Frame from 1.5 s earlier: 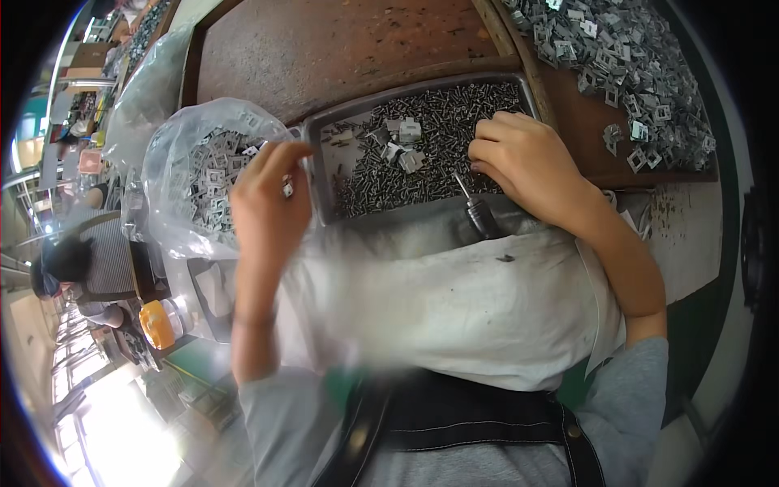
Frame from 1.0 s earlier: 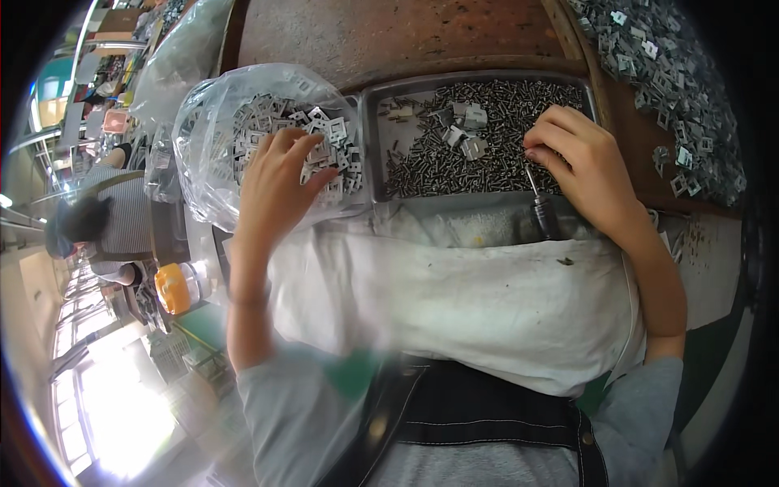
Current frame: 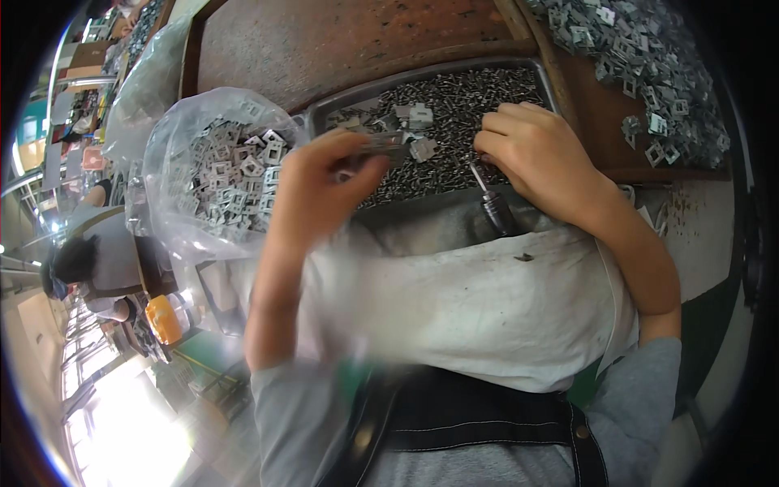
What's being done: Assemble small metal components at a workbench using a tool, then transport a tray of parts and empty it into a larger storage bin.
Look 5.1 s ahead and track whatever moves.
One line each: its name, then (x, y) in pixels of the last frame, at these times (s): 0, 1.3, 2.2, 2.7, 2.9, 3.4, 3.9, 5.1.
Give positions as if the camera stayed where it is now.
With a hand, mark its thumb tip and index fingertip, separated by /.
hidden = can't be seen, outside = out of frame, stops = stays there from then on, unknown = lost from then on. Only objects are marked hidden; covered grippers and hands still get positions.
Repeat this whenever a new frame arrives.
square metal plate with window: (382, 144) (464, 164) (467, 163) (469, 167) (469, 167) (472, 168) hidden hidden
tabbed metal bracket: hidden hidden (416, 125) (447, 159) (446, 159) (451, 160) hidden hidden
left hand: (381, 164)/(375, 149) (350, 110)/(363, 93) (413, 127)/(416, 111) (440, 152)/(451, 134) (441, 154)/(453, 136) (442, 157)/(457, 137) (439, 145)/(447, 136) (446, 142)/(455, 110)
right hand: (496, 154)/(495, 150) (481, 161)/(478, 154) (487, 168)/(484, 159) (486, 170)/(480, 152) (488, 167)/(483, 151) (498, 165)/(485, 151) (519, 163)/(518, 153) (480, 144)/(486, 137)

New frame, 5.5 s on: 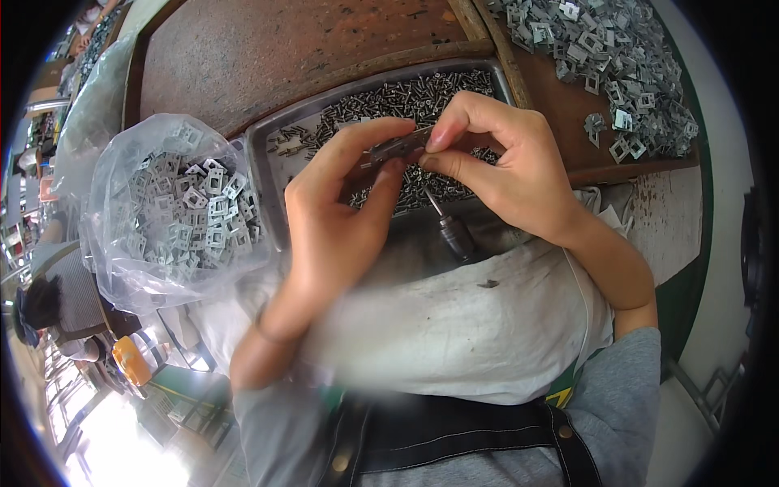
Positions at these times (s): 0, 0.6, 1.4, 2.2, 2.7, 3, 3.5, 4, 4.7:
square metal plate with window: (410, 142) (437, 118) (421, 183) (418, 187) (422, 186) (424, 186) (448, 128) hidden hidden
tabbed metal bracket: hidden hidden (351, 156) (396, 158) (409, 168) (414, 170) (449, 117) hidden hidden
square metal plate with window: (380, 153) (385, 148) hidden (354, 131) (380, 145) (384, 144) (375, 137) (385, 148) (391, 154)
left hand: (393, 163)/(403, 124) (392, 155)/(392, 118) (338, 166)/(330, 151) (375, 161)/(378, 146) (385, 170)/(391, 155) (389, 176)/(396, 156) (387, 166)/(393, 151) (391, 160)/(391, 130) (395, 164)/(383, 116)
right hand: (433, 156)/(443, 148) (434, 135)/(427, 115) (439, 184)/(436, 174) (441, 184)/(438, 177) (445, 184)/(435, 171) (447, 181)/(436, 169) (515, 128)/(498, 110) (461, 167)/(458, 160) (423, 157)/(414, 136)

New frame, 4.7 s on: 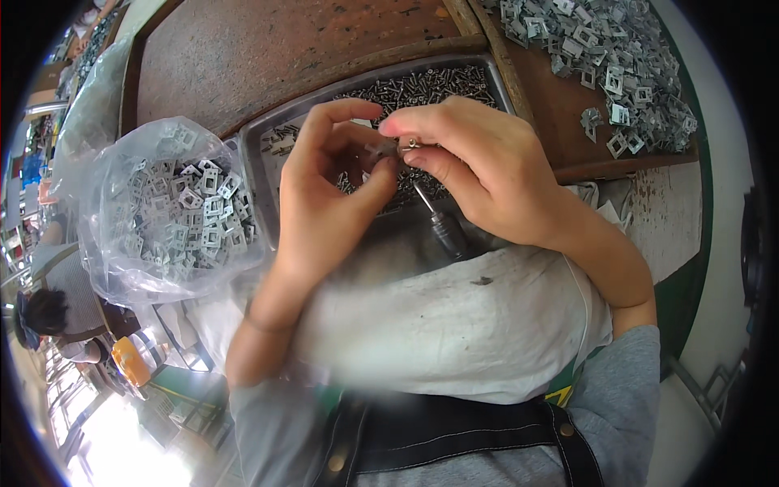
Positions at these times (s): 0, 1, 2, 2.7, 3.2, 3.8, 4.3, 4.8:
square metal plate with window: (383, 151) (408, 139) (410, 180) (410, 181) (412, 183) (413, 184) hidden hidden
tabbed metal bracket: hidden hidden (341, 126) (379, 152) (398, 163) (403, 167) hidden hidden
left hand: (388, 161)/(374, 114) (406, 165)/(391, 141) (334, 142)/(329, 131) (359, 148)/(364, 128) (372, 161)/(371, 148) (381, 168)/(382, 152) (376, 153)/(380, 122) (382, 146)/(370, 150)
right hand: (415, 154)/(405, 132) (414, 157)/(429, 141) (428, 183)/(427, 175) (428, 183)/(427, 172) (441, 184)/(428, 172) (437, 179)/(429, 165) (488, 138)/(474, 113) (435, 145)/(437, 133)

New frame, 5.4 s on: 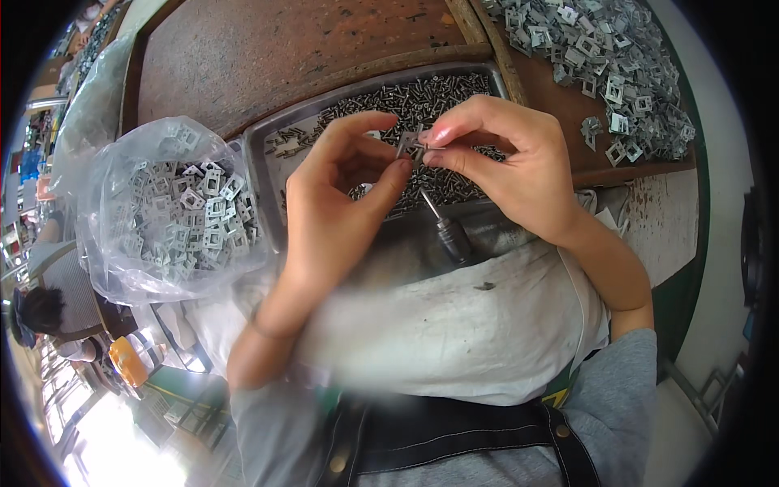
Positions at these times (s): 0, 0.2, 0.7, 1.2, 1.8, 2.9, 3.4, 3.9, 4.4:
square metal plate with window: (411, 145) (414, 145) (434, 128) (421, 181) (418, 187) hidden hidden hidden hidden
left hand: (403, 165)/(391, 124) (404, 169)/(397, 133) (389, 172)/(403, 147) (348, 174)/(361, 150) (368, 161)/(384, 144) (259, 195)/(264, 177) (229, 215)/(220, 203) (201, 208)/(204, 201) (374, 132)/(373, 115)
right hand: (438, 154)/(441, 138) (437, 152)/(446, 138) (432, 151)/(434, 128) (436, 186)/(434, 179) (438, 186)/(432, 177) (573, 83)/(560, 56) (462, 174)/(459, 167) (455, 173)/(458, 167) (444, 158)/(443, 142)

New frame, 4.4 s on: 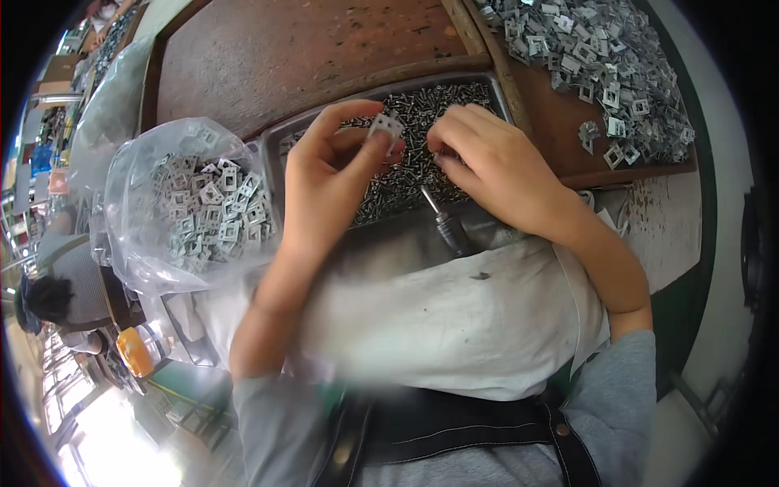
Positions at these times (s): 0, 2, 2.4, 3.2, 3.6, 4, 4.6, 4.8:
square metal plate with window: (385, 130) (419, 178) (422, 182) (425, 178) (426, 176) (434, 150) (426, 184) (426, 181)
tabbed metal bracket: hidden (352, 135) (394, 154) (415, 167) (398, 172) (354, 148) (402, 149) (403, 151)
left hand: (383, 135)/(382, 120) (348, 145)/(355, 124) (372, 153)/(379, 138) (394, 170)/(399, 151) (399, 176)/(393, 162) (351, 146)/(356, 133) (384, 150)/(389, 135) (386, 153)/(390, 137)
right hand: (448, 161)/(447, 145) (434, 185)/(428, 176) (437, 188)/(431, 176) unknown

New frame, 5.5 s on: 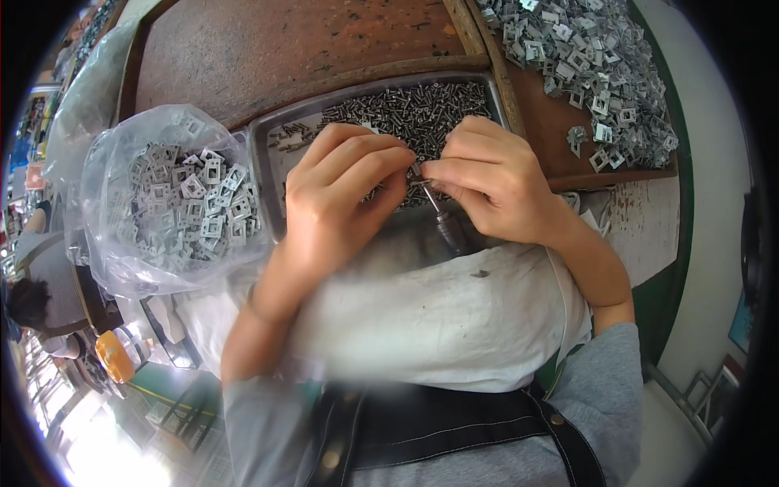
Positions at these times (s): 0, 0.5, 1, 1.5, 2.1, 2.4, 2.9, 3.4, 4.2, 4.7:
square metal plate with window: (422, 183) (423, 179) (402, 156) (399, 164) (421, 152) (415, 159) (418, 178) (423, 184) hidden hidden
tabbed metal bracket: (414, 168) (414, 167) (420, 172) (414, 176) (401, 141) (407, 148) (410, 163) (415, 169) hidden hidden
left hand: (393, 165)/(403, 152) (394, 167)/(404, 149) (407, 173)/(413, 136) (390, 164)/(405, 140) (396, 159)/(396, 121) (395, 154)/(397, 138) (388, 161)/(399, 145) (394, 168)/(406, 153) (233, 192)/(221, 179) (305, 138)/(313, 126)
right hand: (440, 183)/(436, 174) (442, 178)/(433, 170) (442, 157)/(443, 136) (436, 158)/(434, 142) (442, 152)/(438, 131) (427, 173)/(434, 149) (442, 176)/(433, 167) (447, 181)/(437, 172) (454, 170)/(457, 169) (446, 150)/(443, 146)

